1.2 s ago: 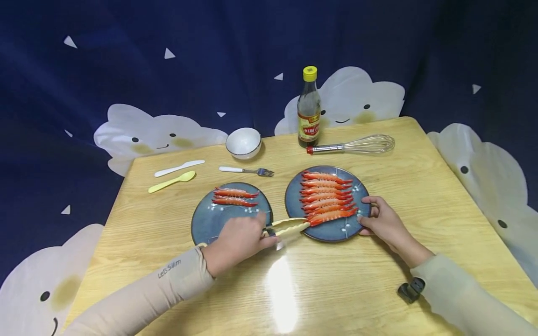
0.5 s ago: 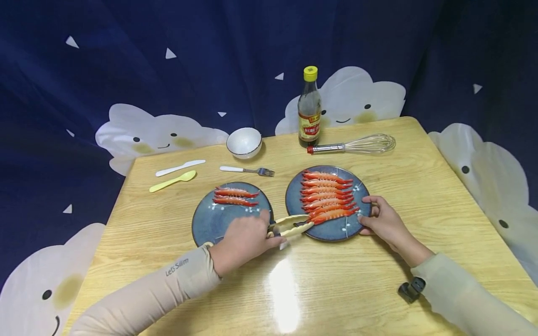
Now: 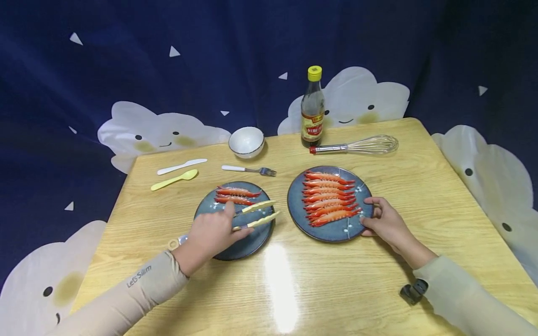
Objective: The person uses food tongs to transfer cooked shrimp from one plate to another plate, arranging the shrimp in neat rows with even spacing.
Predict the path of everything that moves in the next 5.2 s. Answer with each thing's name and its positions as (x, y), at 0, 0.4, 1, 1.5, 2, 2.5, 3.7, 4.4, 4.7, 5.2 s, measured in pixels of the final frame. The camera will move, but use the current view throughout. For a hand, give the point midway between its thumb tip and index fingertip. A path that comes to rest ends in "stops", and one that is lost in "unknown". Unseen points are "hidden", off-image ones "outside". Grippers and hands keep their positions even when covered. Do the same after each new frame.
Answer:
cream-tipped food tongs: (244, 218) (198, 214) (193, 216) (196, 221) (245, 226) (283, 228) (299, 224) (238, 205) (205, 201) (198, 204)
red cooked shrimp: (236, 200) (236, 200) (240, 201) (248, 198) (298, 205) (337, 222) (340, 219) (333, 219) stops
left hand: (243, 223) (196, 220) (189, 223) (191, 229) (240, 236) (279, 235) (299, 230) (237, 209) (202, 206) (196, 209)

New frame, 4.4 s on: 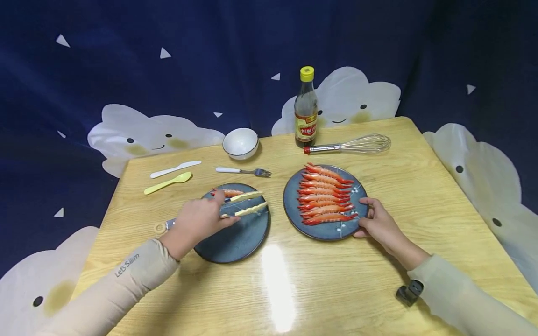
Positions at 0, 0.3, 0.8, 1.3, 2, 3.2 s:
cream-tipped food tongs: (232, 207) (199, 203) (192, 206) (228, 213) (279, 224) (296, 220)
red cooked shrimp: (231, 193) (231, 193) (234, 193) (272, 201) (329, 221) (334, 219)
left hand: (232, 211) (196, 208) (190, 212) (224, 218) (277, 231) (297, 221)

